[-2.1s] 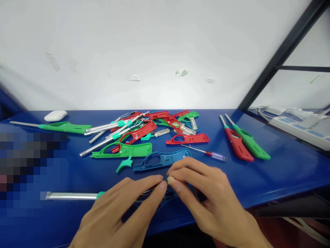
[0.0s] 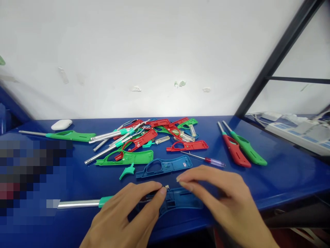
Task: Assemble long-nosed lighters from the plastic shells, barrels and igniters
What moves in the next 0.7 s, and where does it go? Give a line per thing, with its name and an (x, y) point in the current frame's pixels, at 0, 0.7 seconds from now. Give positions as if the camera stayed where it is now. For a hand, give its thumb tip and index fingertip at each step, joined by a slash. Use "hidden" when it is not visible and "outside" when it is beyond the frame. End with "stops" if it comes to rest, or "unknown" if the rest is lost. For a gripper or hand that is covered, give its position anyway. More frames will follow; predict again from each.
small white igniter cap: (178, 180) (171, 191)
left hand: (141, 210)/(162, 198) (135, 215)/(165, 198)
right hand: (185, 180)/(180, 183) (178, 197)/(172, 199)

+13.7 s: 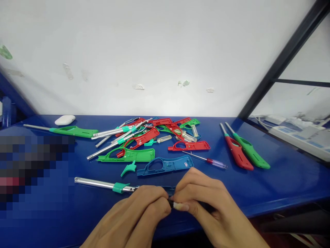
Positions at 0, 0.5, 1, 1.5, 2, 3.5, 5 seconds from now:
metal barrel with green collar and wired igniter: (113, 186) (114, 185) (113, 185) (111, 185) (112, 185) (109, 181) (108, 183)
small white igniter cap: hidden hidden (175, 194) (174, 188) (177, 187) (179, 185) hidden
right hand: (175, 200)/(171, 217) (173, 201)/(173, 218) (176, 191)/(175, 203) (175, 193)/(172, 188) (176, 187)/(173, 191) (176, 188)/(173, 189) (175, 205)/(164, 207)

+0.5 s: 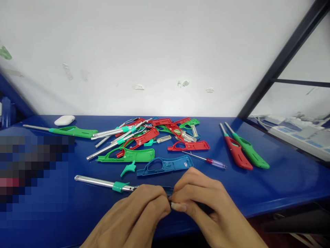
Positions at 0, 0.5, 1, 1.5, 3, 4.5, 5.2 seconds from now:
metal barrel with green collar and wired igniter: (113, 185) (113, 186) (111, 185) (111, 185) (108, 181) stops
small white igniter cap: hidden (174, 194) (174, 189) (176, 188) (178, 185) hidden (174, 203)
right hand: (173, 201)/(173, 218) (175, 191)/(175, 204) (174, 193)/(172, 188) (175, 187)/(173, 191) (176, 188)/(172, 189) (174, 205)/(163, 207) (179, 207)/(162, 201)

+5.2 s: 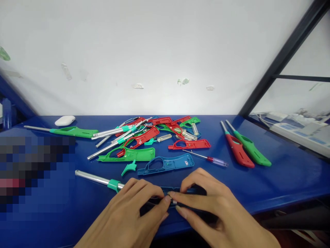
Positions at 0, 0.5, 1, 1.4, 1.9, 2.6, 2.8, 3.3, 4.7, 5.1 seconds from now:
metal barrel with green collar and wired igniter: (108, 183) (109, 183) (111, 185) (102, 185) (101, 189) (109, 200) (108, 202) (100, 201) (97, 207) (101, 204)
small white igniter cap: (175, 201) (176, 201) (176, 201) (177, 196) (178, 194) hidden hidden hidden hidden hidden
blue lighter shell half: (171, 198) (174, 199) (169, 198) (167, 196) (167, 194) (170, 187) (170, 187) (170, 187) (168, 182) (156, 190)
left hand: (149, 206)/(172, 204) (153, 206)/(174, 211) unknown
right hand: (180, 205)/(163, 200) (179, 206)/(169, 191) (177, 207)/(165, 198) (179, 200)/(167, 198) (180, 194)/(168, 193) (142, 195)/(138, 190) (143, 196)/(138, 197) (151, 198)/(135, 197) (151, 204)/(138, 195) (161, 190)/(147, 187)

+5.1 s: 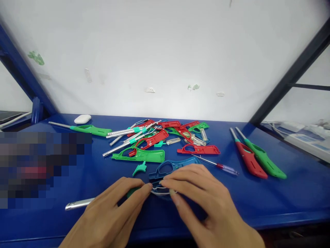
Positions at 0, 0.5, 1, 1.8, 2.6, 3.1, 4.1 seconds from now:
metal barrel with green collar and wired igniter: (119, 197) (117, 190) (117, 196) (119, 198) (122, 197) (119, 198) (119, 189)
blue lighter shell half: (168, 190) (174, 192) (175, 198) (174, 200) (173, 198) stops
blue lighter shell half with sticker: (176, 167) (176, 171) (177, 174) stops
left hand: (140, 202)/(151, 190) (138, 195)/(149, 187) (140, 197)/(152, 190) (143, 198)/(147, 199) (152, 192)/(146, 194) (145, 194)/(149, 193) (143, 190)/(146, 192)
right hand: (173, 190)/(160, 186) (175, 199)/(169, 190) (174, 208)/(170, 197) (176, 204)/(170, 198) (176, 205)/(167, 199) (175, 206)/(168, 199) (175, 204)/(169, 189)

